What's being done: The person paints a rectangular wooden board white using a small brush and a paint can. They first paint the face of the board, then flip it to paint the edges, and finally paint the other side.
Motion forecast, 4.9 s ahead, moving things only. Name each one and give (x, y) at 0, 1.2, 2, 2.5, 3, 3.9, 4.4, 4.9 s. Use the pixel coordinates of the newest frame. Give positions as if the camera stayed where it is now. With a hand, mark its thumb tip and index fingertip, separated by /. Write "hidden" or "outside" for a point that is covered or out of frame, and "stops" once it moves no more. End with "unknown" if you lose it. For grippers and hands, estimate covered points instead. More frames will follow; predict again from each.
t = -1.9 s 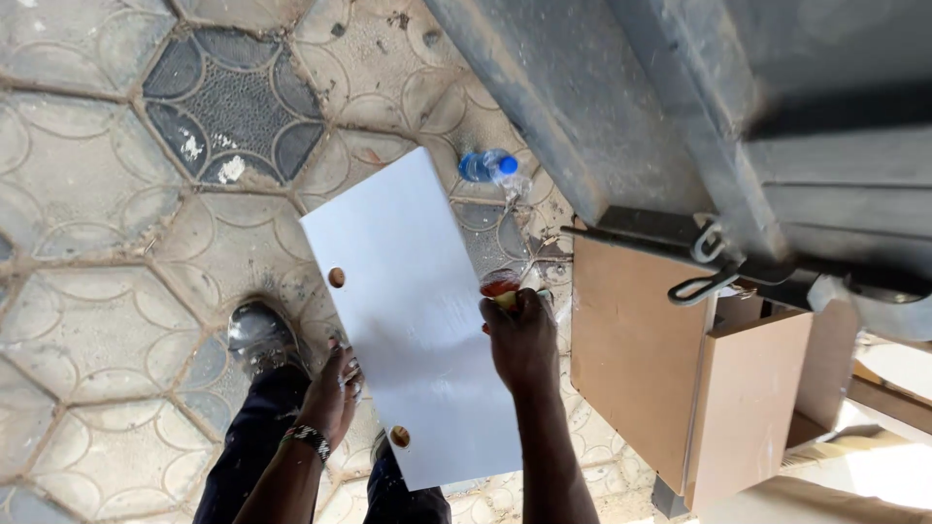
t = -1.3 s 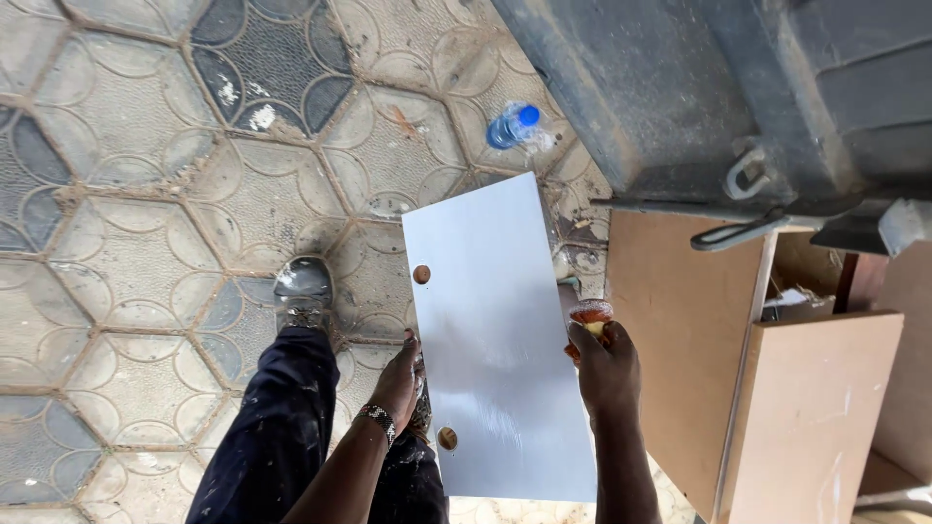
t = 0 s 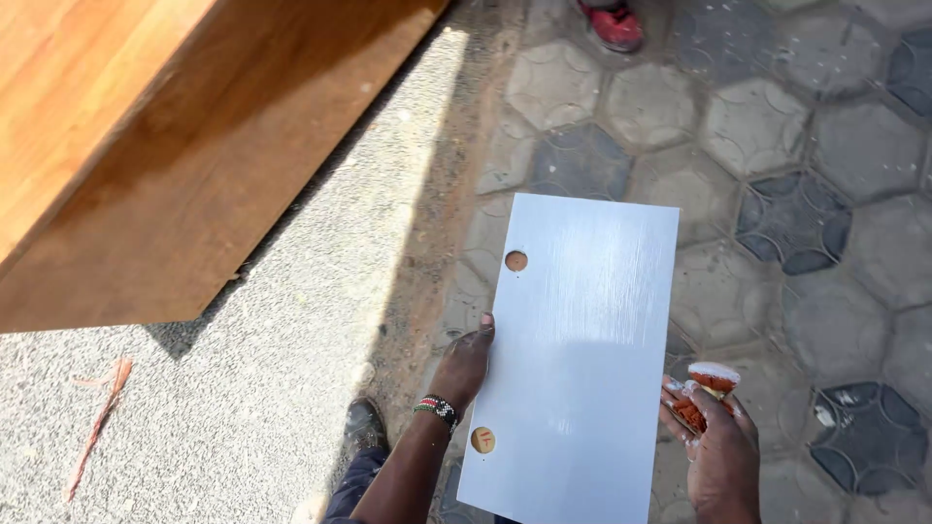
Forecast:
white painted board with two hinge holes: (575, 357) outside outside outside hidden hidden hidden hidden
small orange paint brush with round pad: (708, 390) (76, 111) (6, 60) (80, 150) (428, 488) outside hidden hidden
left hand: (487, 314)/(501, 350) outside outside (26, 193)/(45, 197) (370, 398)/(339, 425) outside unknown
right hand: (697, 386)/(688, 375) (58, 120)/(86, 116) outside/(10, 70) (68, 160)/(76, 159) (402, 491)/(421, 473) outside unknown

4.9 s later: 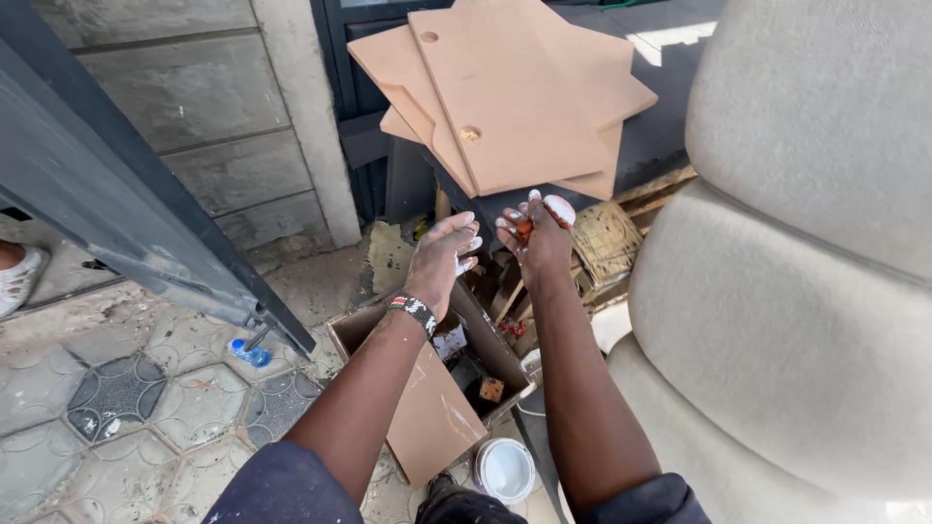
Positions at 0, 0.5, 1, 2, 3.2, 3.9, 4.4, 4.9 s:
small orange paint brush with round pad: (548, 217) (532, 200) (520, 483) (489, 476) (509, 480) (537, 496) (516, 479) (511, 467)
brown board with two hinge holes: (513, 96) (513, 109) (479, 297) (397, 484) (385, 422) (443, 439) stops
left hand: (475, 231)/(473, 219) (478, 202)/(466, 199) (447, 388)/(440, 382) outside (452, 492)/(459, 493) outside (495, 505)/(493, 502) (499, 487)/(494, 479)
right hand: (533, 195)/(520, 209) (511, 187)/(512, 201) (483, 462)/(485, 466) (475, 488)/(467, 475) (513, 494)/(518, 481) (538, 493)/(542, 493) (512, 477)/(517, 479) (510, 470)/(510, 468)

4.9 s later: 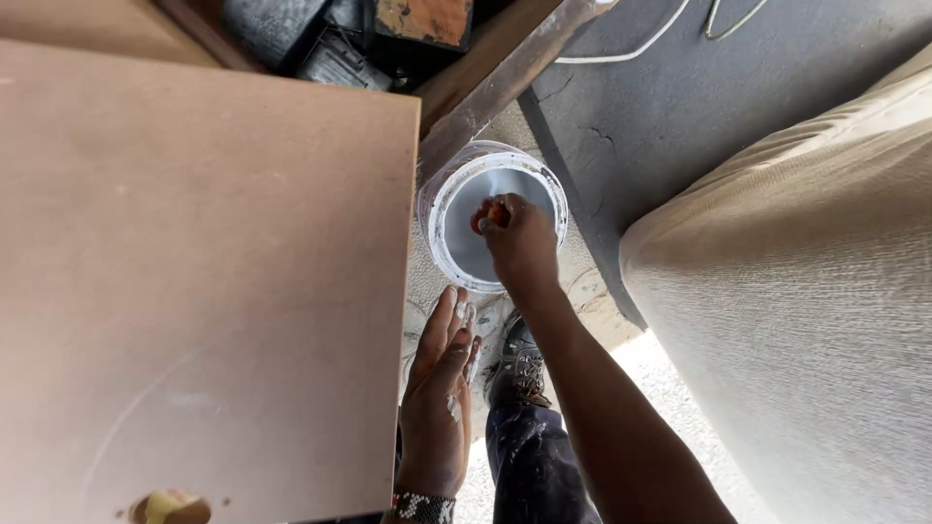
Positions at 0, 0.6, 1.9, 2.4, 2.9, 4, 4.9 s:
small orange paint brush with round pad: (492, 217) (478, 197) (473, 243) (492, 222) (475, 199) (472, 237) (532, 355)
brown board with two hinge holes: (167, 298) (167, 298) (167, 298) (167, 298) (167, 298) (167, 298) (51, 270)
left hand: (463, 338)/(450, 289) (442, 327)/(437, 288) (445, 347)/(450, 315) (452, 355)/(457, 316) (452, 348)/(449, 322) (442, 359)/(448, 334) (454, 419)/(445, 360)
right hand: (490, 225)/(490, 217) (480, 210)/(477, 210) (474, 234)/(477, 237) (493, 226)/(494, 229) (477, 206)/(476, 209) (485, 233)/(477, 234) (554, 343)/(528, 339)

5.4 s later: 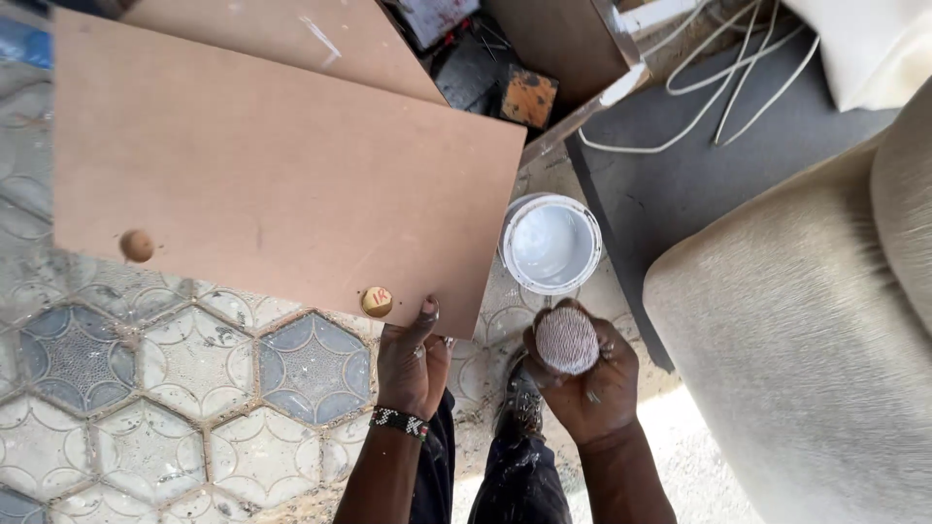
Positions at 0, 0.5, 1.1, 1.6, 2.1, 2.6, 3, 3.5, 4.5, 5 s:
small orange paint brush with round pad: (565, 344) (540, 382) (489, 416) (504, 404) (493, 390) (466, 375) (518, 285) (509, 294) (539, 263) (562, 235)
brown board with two hinge holes: (284, 175) (308, 190) (314, 179) (317, 162) (316, 194) (307, 175) (321, 169) stops
left hand: (434, 305)/(420, 268) (393, 337)/(394, 309) (375, 297)/(393, 302) (368, 287)/(362, 305) (365, 313)/(365, 370) (420, 187)/(370, 137) (436, 194)/(381, 131) (437, 193)/(382, 125) (443, 194)/(377, 123) (448, 201)/(381, 126)
right hand: (587, 329)/(569, 320) (561, 378)/(545, 367) (512, 424)/(497, 390) (523, 413)/(510, 379) (512, 391)/(503, 383) (452, 379)/(469, 367) (510, 284)/(524, 285) (503, 288)/(506, 291) (533, 260)/(538, 262) (556, 230)/(568, 239)

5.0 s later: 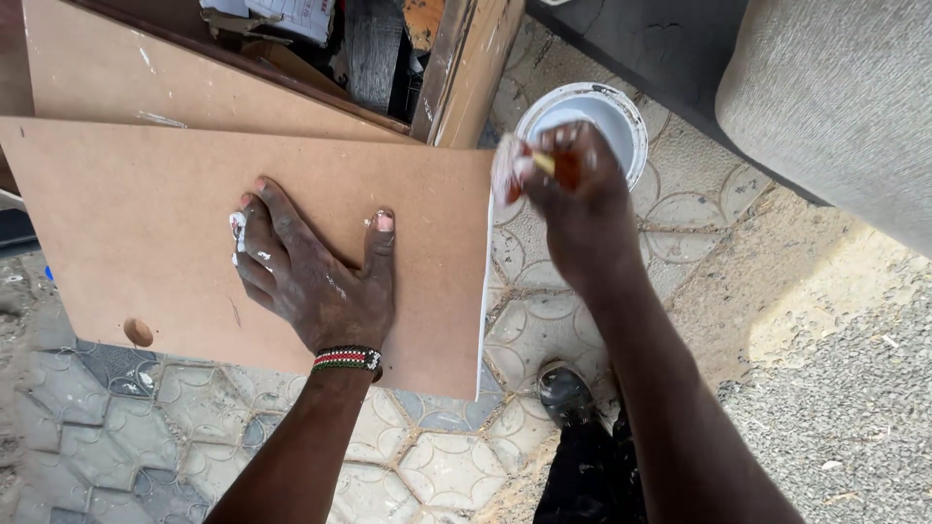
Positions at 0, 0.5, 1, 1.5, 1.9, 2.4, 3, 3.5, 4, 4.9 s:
small orange paint brush with round pad: (533, 166) (528, 153) (535, 171) (519, 403) (546, 158) (525, 241) (457, 462) (483, 327) (563, 147) (516, 288)
brown board with two hinge holes: (269, 255) (275, 249) (296, 251) (295, 255) (284, 254) (273, 254) (237, 273) (229, 283) (238, 274) (251, 250)
left hand: (382, 214)/(260, 187) (380, 213)/(264, 186) (374, 210)/(274, 186) (367, 209)/(270, 188) (362, 207)/(267, 190) (359, 213)/(262, 195) (365, 205)/(250, 192) (371, 210)/(255, 196) stops
right hand: (522, 165)/(544, 167) (520, 156)/(524, 147) (529, 170)/(537, 170) (513, 404)/(518, 399) (538, 162)/(557, 151) (516, 238)/(543, 249) (472, 473)/(436, 454) (472, 322)/(479, 330) (559, 150)/(573, 148) (514, 281)/(527, 302)

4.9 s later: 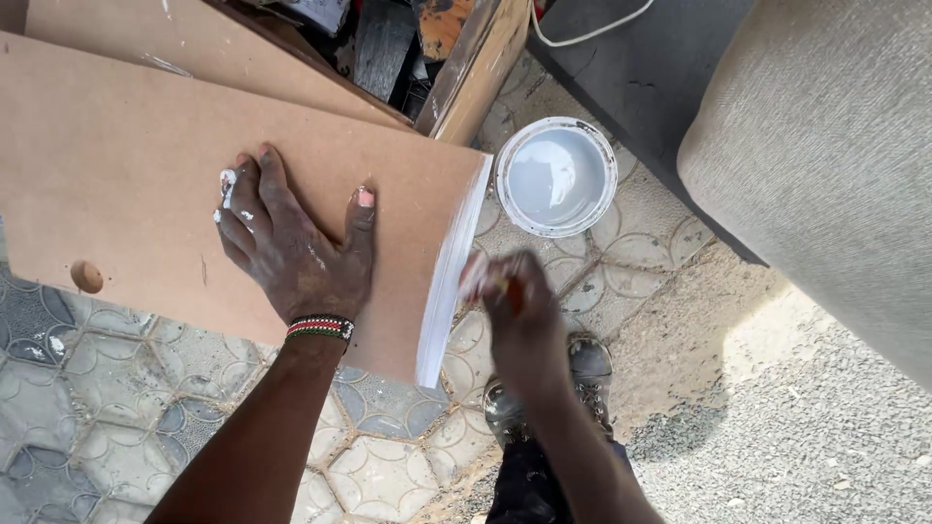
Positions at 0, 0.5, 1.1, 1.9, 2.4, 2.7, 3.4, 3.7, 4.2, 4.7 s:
small orange paint brush with round pad: (491, 282) (545, 240) (491, 348) (516, 325) (516, 223) (457, 335) (487, 314) (465, 408) (469, 346) (531, 206)
brown board with two hinge holes: (240, 204) (212, 219) (245, 254) (258, 297) (259, 296) (260, 299) (253, 296) (265, 291) (263, 296) (254, 303)
left hand: (365, 190)/(263, 153) (362, 191)/(263, 156) (384, 216)/(298, 166) (407, 287)/(328, 223) (435, 300)/(334, 224) (436, 297)/(330, 220) (432, 294)/(327, 219) (431, 291)/(328, 220) (436, 299)/(329, 219) (432, 303)/(327, 222)
right hand: (490, 275)/(499, 297) (539, 243)/(545, 235) (507, 333)/(496, 346) (534, 313)/(528, 310) (523, 221)/(520, 217) (455, 328)/(443, 318) (472, 323)/(475, 301) (457, 418)/(472, 398) (449, 364)/(461, 329) (542, 203)/(542, 202)

